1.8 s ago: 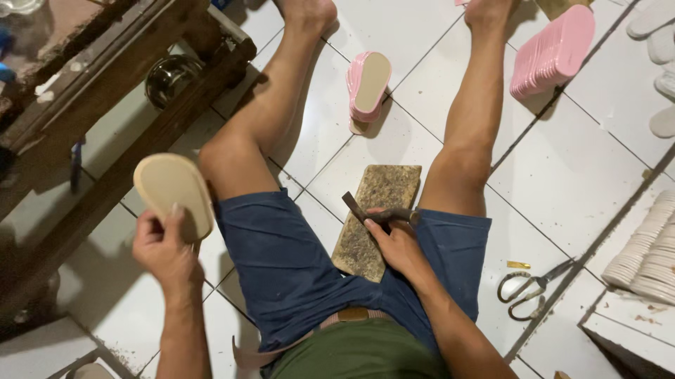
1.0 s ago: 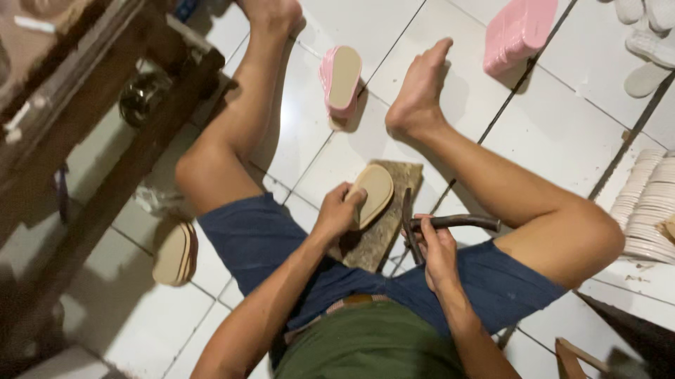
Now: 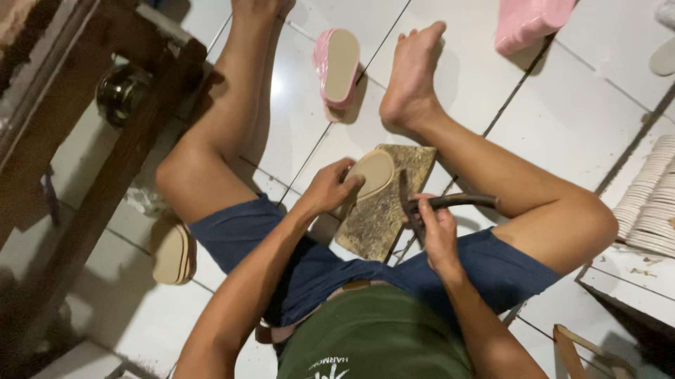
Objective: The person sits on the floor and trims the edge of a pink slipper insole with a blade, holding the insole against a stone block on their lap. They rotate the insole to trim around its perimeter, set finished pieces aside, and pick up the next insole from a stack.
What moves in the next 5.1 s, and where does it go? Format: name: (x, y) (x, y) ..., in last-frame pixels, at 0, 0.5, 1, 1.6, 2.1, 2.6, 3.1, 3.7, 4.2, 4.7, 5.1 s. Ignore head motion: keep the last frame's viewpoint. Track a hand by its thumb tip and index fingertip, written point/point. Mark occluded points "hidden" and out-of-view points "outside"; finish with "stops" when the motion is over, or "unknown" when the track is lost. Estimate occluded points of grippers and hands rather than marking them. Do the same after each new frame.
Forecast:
beige insole with pink edging: (366, 178) (369, 185) (366, 187) (374, 191) (368, 202) (374, 200) (379, 205) (374, 209) (375, 212) (378, 214) (380, 218)
dark metal cobbler's hammer: (439, 202) (413, 198) (430, 211) (384, 138) (389, 192) (391, 195) (394, 181) (391, 186) (393, 192) (393, 185) (394, 183)
left hand: (362, 179)/(358, 174) (363, 190)/(370, 170) (359, 192)/(363, 171) (362, 191)/(363, 181) (363, 196)/(357, 188) (359, 201)/(352, 188) (363, 202)/(359, 192) stops
right hand: (420, 201)/(413, 195) (398, 211)/(404, 203) (400, 208)/(402, 201) (379, 160)/(395, 155) (383, 203)/(400, 201) (386, 204)/(400, 206) (388, 201)/(406, 199) (383, 204)/(398, 200) (384, 206)/(402, 207) (385, 206)/(404, 203) (386, 203)/(403, 200)

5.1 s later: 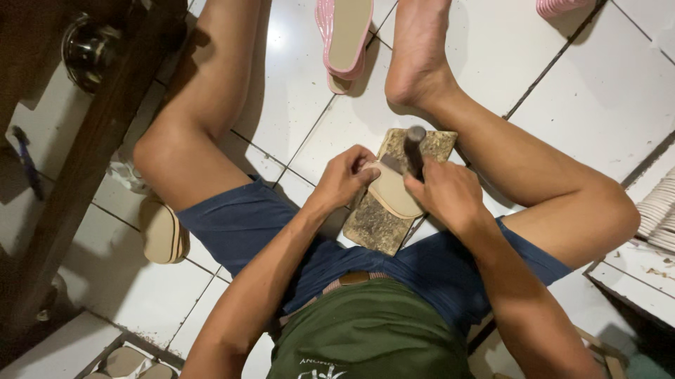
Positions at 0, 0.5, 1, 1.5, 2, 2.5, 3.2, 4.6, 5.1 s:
beige insole with pink edging: (394, 192) (393, 194) (390, 195) (382, 196) (371, 200) (369, 197) (370, 192) (375, 189) (377, 190)
dark metal cobbler's hammer: (412, 154) (408, 144) (410, 143) (413, 151) (415, 148) (413, 154) (417, 148) (411, 158) (410, 172)

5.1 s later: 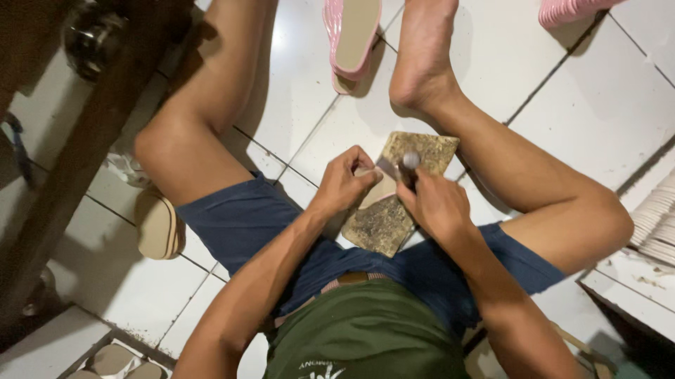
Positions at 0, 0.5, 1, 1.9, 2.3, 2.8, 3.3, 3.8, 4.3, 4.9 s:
beige insole with pink edging: (373, 188) (376, 184) (381, 183) (393, 184) (395, 188) (398, 192) (394, 196) (387, 195) (379, 196) (376, 196)
dark metal cobbler's hammer: (406, 172) (412, 169) (413, 160) (412, 151) (410, 149) (400, 139) (399, 145) (407, 153) (421, 146) (412, 145)
right hand: (400, 184)/(415, 181) (404, 186)/(418, 180) (406, 183)/(424, 177) (405, 175)/(422, 172) (404, 176)/(421, 174) (400, 170)/(415, 165) (400, 174)/(415, 170) (401, 173)/(416, 176) (406, 170)/(419, 172) (401, 173)/(417, 176)

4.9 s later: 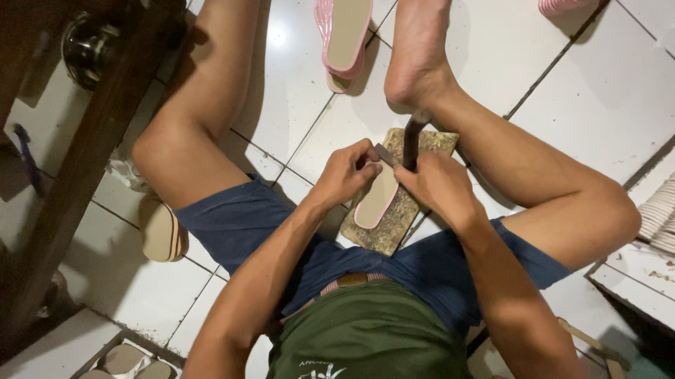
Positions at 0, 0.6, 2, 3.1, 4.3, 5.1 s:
beige insole with pink edging: (376, 195) (371, 194) (371, 186) (375, 181) (384, 185) (378, 156)
dark metal cobbler's hammer: (410, 142) (420, 156) (410, 161) (439, 199) (431, 172) (455, 182)
left hand: (378, 169)/(371, 164) (378, 168)/(375, 158) (379, 171)/(372, 164) (373, 183)/(374, 153) (387, 181)/(381, 156) (372, 159)/(364, 150)
right hand: (399, 171)/(416, 174) (409, 180)/(428, 180) (402, 179)/(419, 178) (420, 204)/(429, 184) (424, 177)/(427, 151) (443, 192)/(442, 168)

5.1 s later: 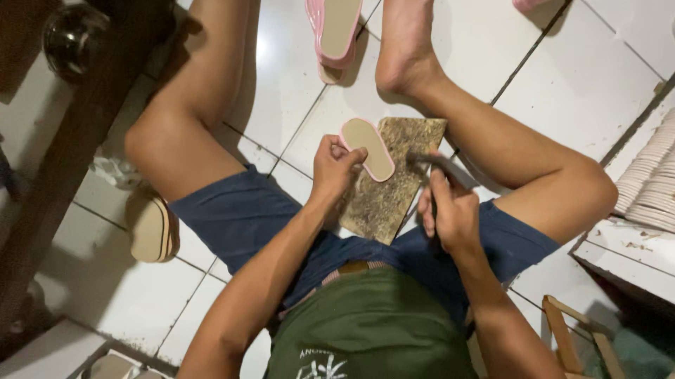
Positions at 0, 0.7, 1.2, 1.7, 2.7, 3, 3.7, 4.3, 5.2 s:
beige insole with pink edging: (367, 149) (358, 162) (359, 160) (369, 160) (333, 9) (323, 12) stops
beige insole with tan border: (147, 225) (147, 225) (147, 225) (147, 225) (147, 225) (147, 225) (131, 223) (113, 191) (366, 161)
dark metal cobbler's hammer: (443, 168) (426, 181) (395, 201) (409, 153) (418, 177) (413, 193) (394, 162) (404, 163) (410, 174)
left hand: (362, 152)/(353, 145) (354, 165)/(339, 169) (354, 162)/(340, 164) (365, 157)/(356, 150) (338, 21)/outside (301, 68)/(268, 32) (155, 220)/(110, 208) (145, 203)/(101, 187) (357, 171)/(364, 144)
right hand: (433, 178)/(430, 156) (418, 184)/(413, 161) (391, 203)/(392, 177) (403, 165)/(398, 144) (410, 184)/(410, 162) (418, 181)/(401, 165) (382, 171)/(384, 152) (391, 168)/(391, 155) (391, 186)/(396, 170)

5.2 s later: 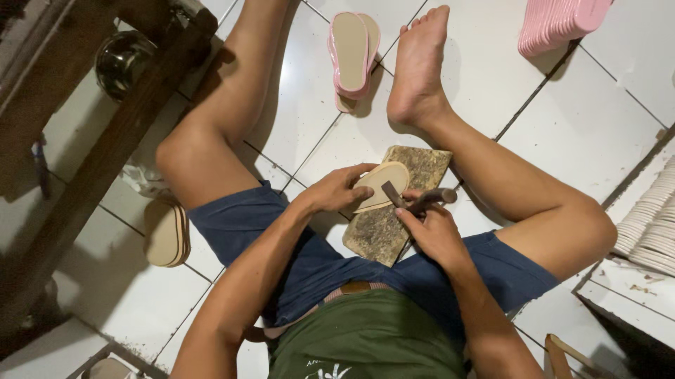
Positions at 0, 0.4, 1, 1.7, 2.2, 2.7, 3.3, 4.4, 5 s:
beige insole with tan border: (379, 186) (380, 188) (362, 182) (334, 178) (338, 181) (386, 229) (397, 231) (382, 212) (393, 207)
dark metal cobbler's hammer: (421, 201) (462, 227) (435, 233) (426, 218) (429, 238) (432, 207) (437, 213) (433, 236) (479, 243)
speckled stone block: (395, 205) (395, 205) (389, 193) (354, 179) (389, 194) (356, 186) (403, 201) (397, 211) (397, 211)
left hand: (369, 195)/(377, 169) (375, 186)/(372, 183) (354, 166)/(355, 171) (323, 166)/(336, 167) (329, 168)/(349, 170) (360, 216)/(360, 200) (381, 222)/(383, 217) (369, 197)/(373, 202) (392, 204)/(390, 185)
right hand: (402, 212)/(408, 196) (433, 212)/(431, 206) (400, 223)/(393, 212) (400, 208)/(389, 197) (405, 230)/(404, 215) (393, 196)/(386, 198) (418, 198)/(411, 194) (416, 224)/(400, 220) (439, 229)/(448, 212)

